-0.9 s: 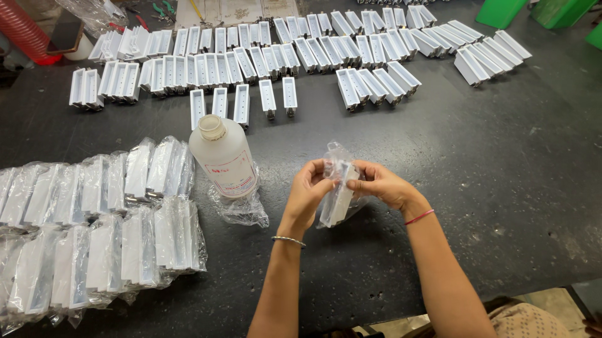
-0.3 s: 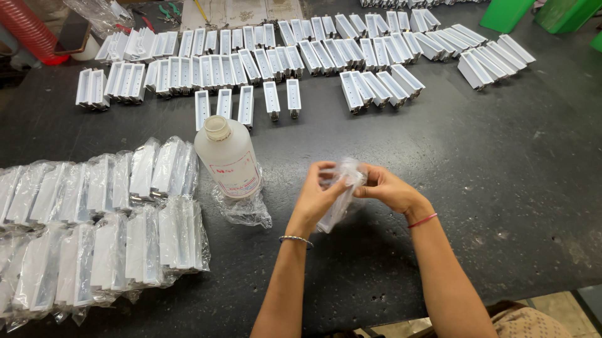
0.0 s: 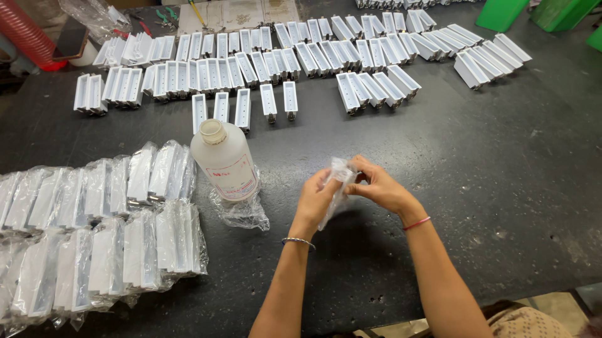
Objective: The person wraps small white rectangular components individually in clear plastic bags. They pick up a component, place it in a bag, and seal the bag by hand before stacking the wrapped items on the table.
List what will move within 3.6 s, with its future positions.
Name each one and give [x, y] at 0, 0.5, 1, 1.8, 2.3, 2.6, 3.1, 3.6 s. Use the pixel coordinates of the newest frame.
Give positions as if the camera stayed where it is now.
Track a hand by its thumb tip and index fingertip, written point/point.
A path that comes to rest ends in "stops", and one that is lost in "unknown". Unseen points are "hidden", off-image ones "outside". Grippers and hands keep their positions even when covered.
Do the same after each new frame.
white component in clear plastic bag: [336, 192] [332, 179] [338, 182] stops
left hand: [342, 175]/[345, 170] [339, 177]/[329, 171] [344, 184]/[330, 171] [344, 186]/[348, 170] [343, 184]/[344, 170] [346, 185]/[342, 172] [346, 183]/[342, 171] [349, 186]/[347, 172]
right hand: [343, 193]/[336, 171] [350, 174]/[341, 160] [350, 177]/[343, 164] [354, 170]/[351, 169] [355, 180]/[347, 174] [349, 191]/[344, 173] [356, 179]/[344, 173] [354, 179]/[344, 174]

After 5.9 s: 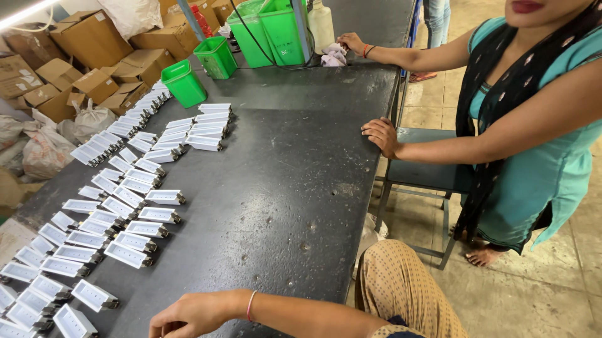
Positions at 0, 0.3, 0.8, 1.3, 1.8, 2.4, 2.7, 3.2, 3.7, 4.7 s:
white component in clear plastic bag: hidden outside [209, 303] [213, 300] outside outside outside outside outside outside
left hand: [184, 315]/[176, 310] [169, 323]/[163, 316] [189, 308]/[167, 301] [187, 302]/[177, 297] [175, 336]/outside [159, 324]/[140, 326] [155, 336]/[132, 337] [171, 335]/[158, 331] outside outside
right hand: outside outside [173, 319]/[168, 317] unknown

